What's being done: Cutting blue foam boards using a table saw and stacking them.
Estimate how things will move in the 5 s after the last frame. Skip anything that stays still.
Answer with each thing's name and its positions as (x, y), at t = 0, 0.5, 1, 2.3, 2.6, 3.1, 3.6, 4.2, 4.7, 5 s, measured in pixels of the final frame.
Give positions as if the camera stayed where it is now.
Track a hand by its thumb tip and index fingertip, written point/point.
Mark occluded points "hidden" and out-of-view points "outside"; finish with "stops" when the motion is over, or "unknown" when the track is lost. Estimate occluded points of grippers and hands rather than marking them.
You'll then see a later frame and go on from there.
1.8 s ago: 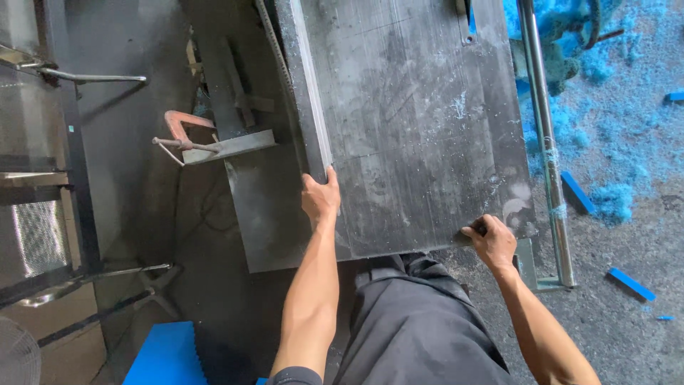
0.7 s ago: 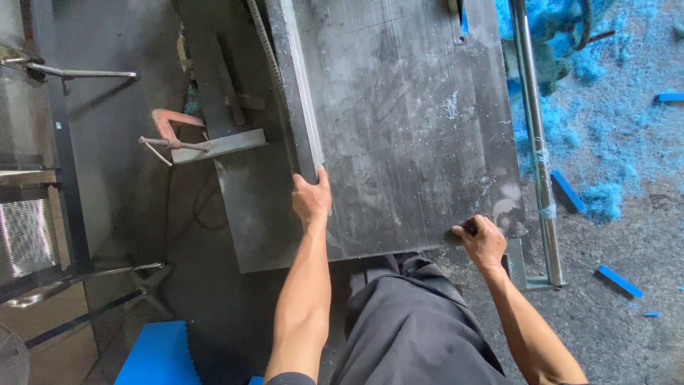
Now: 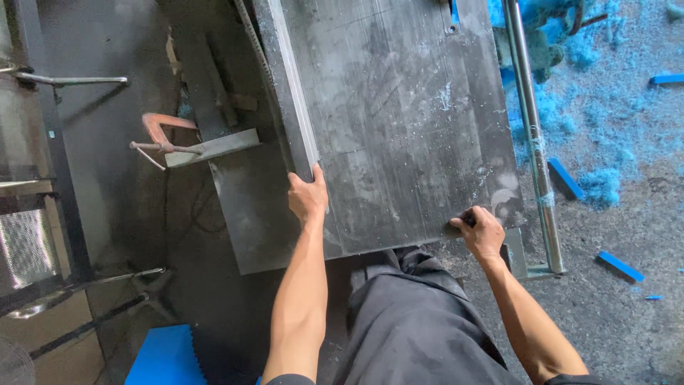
left hand: (317, 165)/(298, 176) (316, 166)/(299, 180) (312, 168)/(296, 182) (310, 157)/(287, 168) (305, 157)/(285, 169) (306, 159)/(286, 171) (309, 159)/(288, 170) (303, 162)/(286, 177) (302, 166)/(282, 177) (301, 167)/(277, 178)
right hand: (452, 220)/(467, 220) (453, 223)/(469, 221) (457, 213)/(469, 217) (468, 201)/(476, 212) (465, 199)/(473, 211) (465, 200)/(473, 211) (468, 203)/(474, 215) (462, 201)/(471, 213) stops

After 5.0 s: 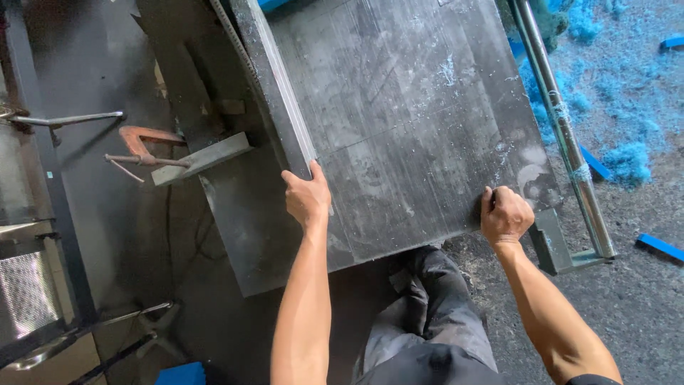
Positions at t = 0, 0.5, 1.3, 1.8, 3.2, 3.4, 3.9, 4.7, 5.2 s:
blue rectangular foam board: (273, 4) (273, 4) (273, 4) (273, 4) (501, 123) (573, 158) (518, 235) (206, 224) (213, 213)
left hand: (312, 161)/(290, 175) (308, 159)/(291, 174) (303, 164)/(281, 178) (306, 168)/(285, 182) (416, 134)/(409, 137) (484, 195)/(469, 188) (443, 269)/(437, 275) (195, 265)/(198, 268) (222, 249)/(186, 246)
right hand: (487, 188)/(497, 200) (483, 185)/(493, 196) (473, 197)/(483, 208) (476, 196)/(486, 207) (526, 234)/(528, 236) (559, 236)/(567, 238) (526, 293)/(543, 285) (252, 276)/(263, 250) (372, 261)/(379, 253)

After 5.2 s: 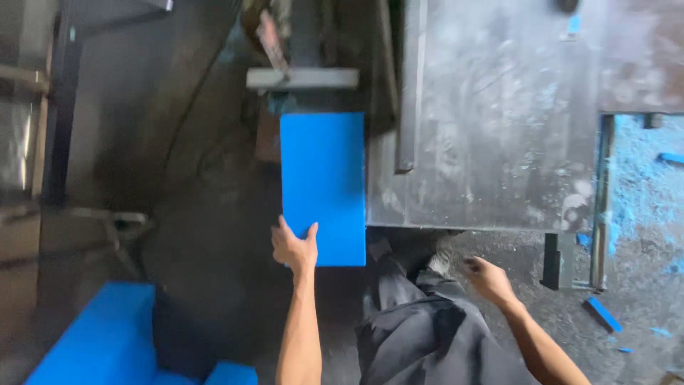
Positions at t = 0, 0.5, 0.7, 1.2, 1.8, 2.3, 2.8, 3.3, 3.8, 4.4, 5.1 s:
blue rectangular foam board: (324, 187) (377, 132) stops
left hand: (318, 225)/(282, 215) (416, 119)/(388, 108) (419, 105)/(392, 98) (413, 99)/(388, 94) (412, 98)/(388, 95) (410, 101)/(385, 99) (403, 101)/(379, 99) (402, 101)/(378, 100) (402, 103)/(379, 105) (399, 104)/(377, 105) (393, 107)/(371, 108)
right hand: (463, 267)/(465, 261) (566, 203)/(574, 199) (564, 181)/(577, 173) (562, 179)/(570, 164) (566, 176)/(573, 160) (567, 171)/(574, 155) (562, 168)/(570, 150) (560, 165)/(569, 147) (562, 165)/(571, 148) (558, 166)/(567, 149) (553, 166)/(562, 147)

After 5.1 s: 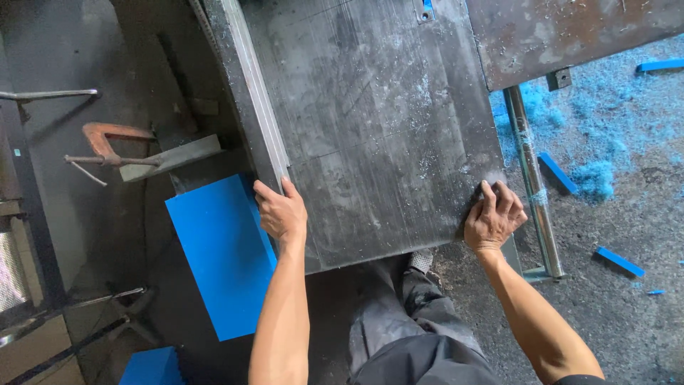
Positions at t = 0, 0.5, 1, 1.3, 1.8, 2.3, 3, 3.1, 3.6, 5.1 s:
blue rectangular foam board: hidden outside outside outside outside outside outside outside outside (449, 188)
left hand: (284, 178)/(260, 185) (282, 181)/(257, 186) (280, 181)/(256, 187) (277, 184)/(253, 190) (280, 185)/(257, 192) (282, 187)/(259, 193) (285, 212)/(254, 213) (287, 216)/(251, 212) (313, 98)/(293, 80) (375, 212)/(368, 210)
right hand: (480, 203)/(484, 183) (477, 202)/(481, 182) (475, 203)/(478, 183) (472, 203)/(475, 183) (475, 203)/(477, 185) (473, 206)/(476, 189) (467, 228)/(468, 210) (468, 233)/(469, 213) (476, 237)/(476, 216) (471, 255)/(469, 258)

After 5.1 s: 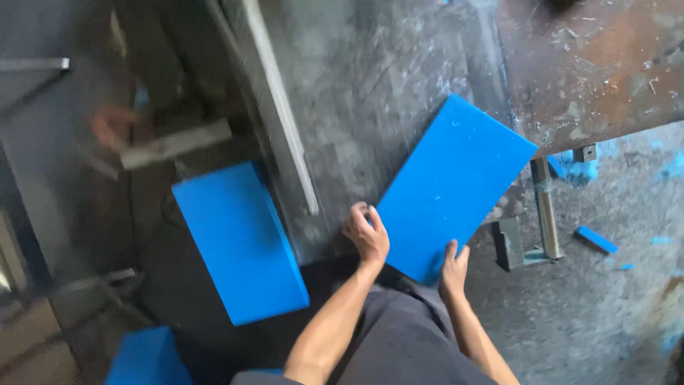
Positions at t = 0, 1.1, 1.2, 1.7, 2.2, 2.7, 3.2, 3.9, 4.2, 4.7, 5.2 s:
blue rectangular foam board: (452, 190) (107, 277) (104, 261) (113, 231) (115, 215) (128, 245) stops
left hand: (369, 207)/(363, 204) (156, 259)/(172, 265) (151, 248)/(168, 256) (153, 239)/(159, 233) (144, 242)/(159, 234) (186, 191)/(164, 180) (219, 140)/(184, 136) (211, 144)/(174, 141) (211, 143)/(174, 141) (206, 144)/(169, 142) (204, 146)/(166, 144)
right hand: (457, 242)/(454, 244) (234, 261)/(254, 255) (222, 254)/(244, 247) (213, 232)/(231, 203) (209, 228)/(224, 195) (331, 195)/(336, 190) (356, 175)/(366, 180) (350, 174)/(359, 179) stops

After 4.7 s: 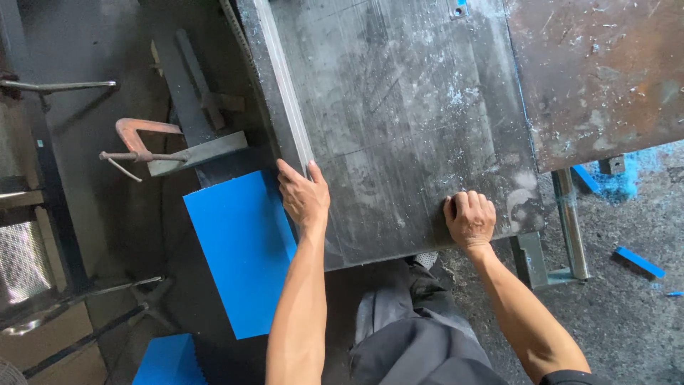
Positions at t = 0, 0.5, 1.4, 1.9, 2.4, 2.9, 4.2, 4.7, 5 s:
blue rectangular foam board: hidden hidden (363, 2) (363, 2) (363, 2) (387, 107) (398, 101) (384, 255) (197, 273)
left hand: (312, 163)/(278, 160) (310, 164)/(275, 161) (308, 173)/(275, 170) (312, 184)/(280, 181) (315, 195)/(280, 183) (331, 138)/(316, 114) (393, 193)/(367, 201) (380, 329)/(370, 306) (257, 304)/(257, 297)
right hand: (448, 198)/(459, 203) (446, 201)/(457, 205) (445, 208)/(455, 212) (451, 216)/(462, 221) (448, 223)/(458, 225) (398, 168)/(403, 143) (517, 152)/(525, 138) (440, 260)/(441, 250) (320, 270)/(334, 260)

